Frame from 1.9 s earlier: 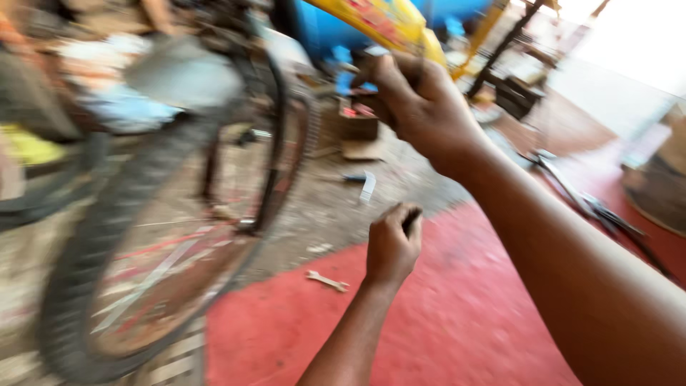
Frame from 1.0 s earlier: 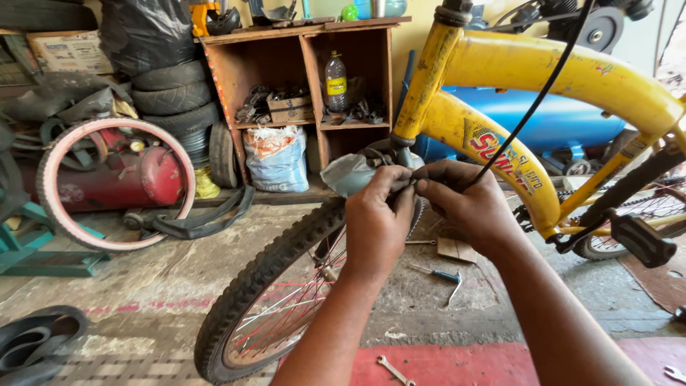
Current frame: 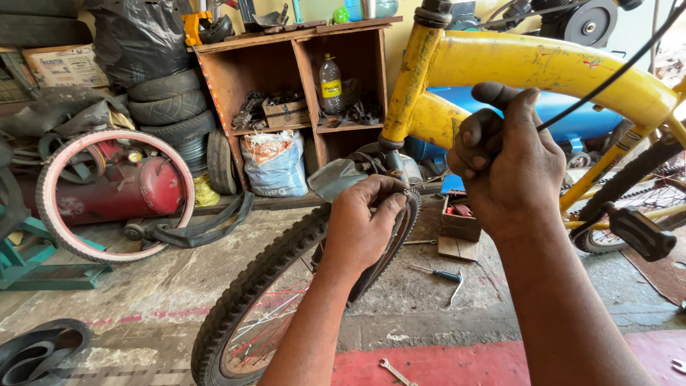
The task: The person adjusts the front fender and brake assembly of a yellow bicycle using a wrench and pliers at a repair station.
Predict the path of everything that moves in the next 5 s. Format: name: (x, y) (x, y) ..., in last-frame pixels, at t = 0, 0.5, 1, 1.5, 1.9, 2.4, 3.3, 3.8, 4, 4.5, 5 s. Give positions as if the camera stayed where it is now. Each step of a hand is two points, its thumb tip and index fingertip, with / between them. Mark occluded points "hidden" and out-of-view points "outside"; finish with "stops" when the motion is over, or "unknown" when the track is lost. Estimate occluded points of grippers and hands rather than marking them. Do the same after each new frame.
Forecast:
black brake cable: (602, 86) (558, 80) (545, 92) (534, 83) (514, 73) (488, 61) (485, 73) (491, 93) (488, 98) (487, 98) (480, 106)
bicycle brake caliper: hidden hidden hidden hidden hidden hidden (373, 166) (376, 170) (377, 168) (381, 173) (382, 178)
left hand: (401, 197)/(404, 193) (415, 196)/(415, 190) (410, 191)/(408, 186) (401, 170)/(400, 159) (396, 149)/(400, 139) (396, 159)/(401, 146) (393, 193)/(385, 166) (385, 197)/(387, 169) (387, 207)/(392, 177) (390, 212)/(387, 193) (390, 203)/(386, 206)
right hand: (534, 89)/(480, 92) (468, 111)/(422, 124) (422, 173)/(427, 167) (413, 171)/(406, 157) (428, 134)/(425, 125) (412, 118)/(413, 108) (415, 157)/(415, 148) (413, 180)/(409, 179) (396, 199)/(395, 187) (398, 188)/(399, 187) (406, 204)/(399, 201)

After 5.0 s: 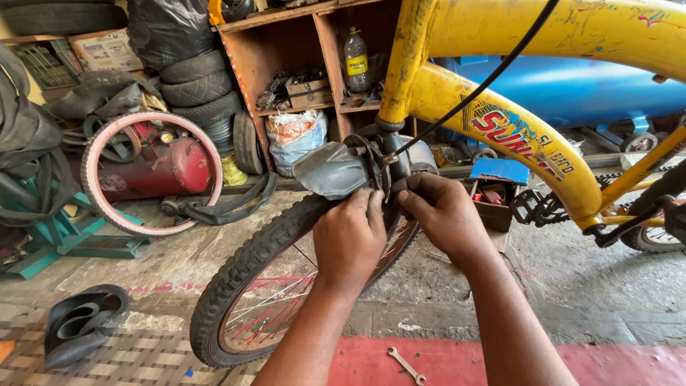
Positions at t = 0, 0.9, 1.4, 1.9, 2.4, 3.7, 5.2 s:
black brake cable: (489, 81) (486, 93) (482, 86) (492, 86) (479, 67) (472, 62) (440, 76)
left hand: (379, 194)/(376, 197) (377, 220)/(371, 191) (370, 235)/(325, 203) (378, 215)/(355, 161) (381, 224)/(357, 175) (398, 206)/(397, 204) (380, 209)/(366, 173)
right hand: (400, 196)/(394, 191) (397, 196)/(394, 190) (407, 189)/(404, 181) (413, 180)/(409, 170) (408, 147)/(407, 143) (395, 187)/(401, 164) (383, 197)/(408, 180)

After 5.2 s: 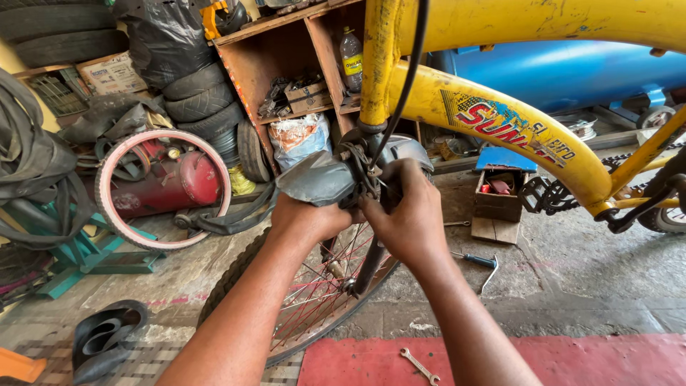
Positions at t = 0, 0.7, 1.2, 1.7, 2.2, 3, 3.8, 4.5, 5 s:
black brake cable: (412, 73) (447, 73) (453, 69) (454, 69) (456, 65) (429, 68) (378, 59) (377, 55) (437, 57)
left hand: (365, 212)/(348, 178) (364, 216)/(350, 176) (363, 218)/(345, 174) (362, 218)/(344, 178) (363, 219)/(341, 173) (367, 214)/(347, 181) (374, 209)/(363, 179) (370, 214)/(355, 181) (366, 204)/(352, 177)
right hand: (367, 200)/(390, 181) (365, 203)/(362, 187) (363, 205)/(357, 183) (358, 208)/(359, 185) (366, 200)/(360, 187) (392, 193)/(389, 178) (369, 202)/(389, 193) (374, 201)/(400, 167) (372, 194)/(400, 170)

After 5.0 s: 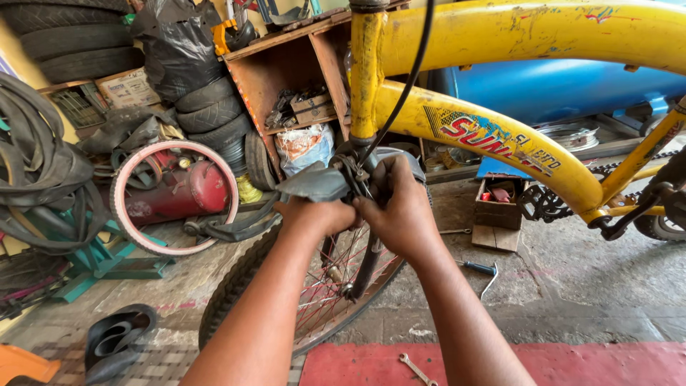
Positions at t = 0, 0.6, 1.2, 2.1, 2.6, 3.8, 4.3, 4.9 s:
black brake cable: (414, 75) (387, 78) (412, 68) (415, 67) (450, 87) (383, 77) (396, 76) (399, 75)
left hand: (354, 209)/(342, 184) (366, 221)/(342, 176) (361, 219)/(332, 177) (363, 221)/(338, 183) (360, 220)/(330, 185) (355, 219)/(329, 183) (357, 223)/(332, 184) (358, 216)/(323, 185)
right hand: (358, 200)/(384, 177) (375, 181)/(384, 164) (373, 188)/(365, 166) (368, 187)/(379, 163) (365, 187)/(365, 157) (352, 161)/(349, 152) stops

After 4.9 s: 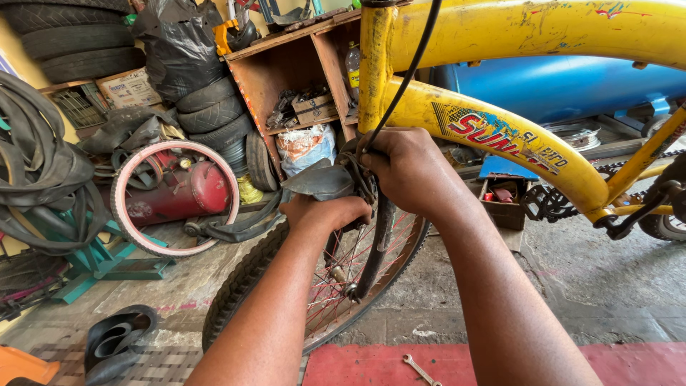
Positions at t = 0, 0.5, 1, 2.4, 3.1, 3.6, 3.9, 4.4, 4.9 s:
black brake cable: (412, 73) (436, 78) (412, 66) (447, 74) (450, 82) (449, 57) outside (486, 9) outside
bicycle brake caliper: (361, 180) (360, 181) (360, 182) (361, 180) (355, 179) (366, 183) (358, 173) (350, 165) (349, 172)
left hand: (366, 216)/(330, 184) (367, 219)/(333, 186) (369, 213)/(328, 187) (350, 204)/(337, 182) (348, 202)/(335, 182) (352, 208)/(343, 178) (347, 197)/(345, 166) (342, 201)/(342, 167) (338, 204)/(334, 169)
right hand: (365, 160)/(361, 147) (370, 175)/(366, 156) (359, 157)/(366, 153) (369, 188)/(377, 173) (362, 210)/(368, 197) (366, 211)/(374, 207) (358, 201)/(363, 187) (388, 198)/(375, 179) (368, 201)/(374, 185)

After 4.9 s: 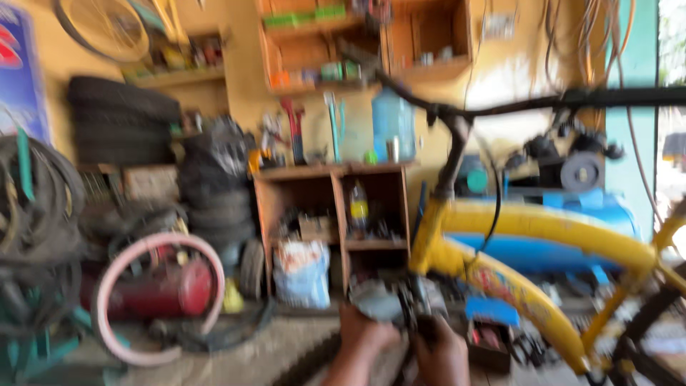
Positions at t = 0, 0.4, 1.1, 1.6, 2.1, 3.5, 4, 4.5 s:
black brake cable: (498, 193) (487, 230) (492, 252) (485, 260) (485, 262) hidden hidden hidden
left hand: (398, 329)/(394, 300) (398, 338)/(389, 310) (397, 336)/(390, 311) (395, 333)/(389, 317) (395, 334)/(389, 317) (394, 337)/(382, 322) unknown
right hand: (415, 330)/(420, 317) (421, 344)/(422, 337) (413, 348)/(409, 325) (409, 341)/(407, 323) (409, 334)/(407, 325) (463, 362)/(475, 364) outside outside

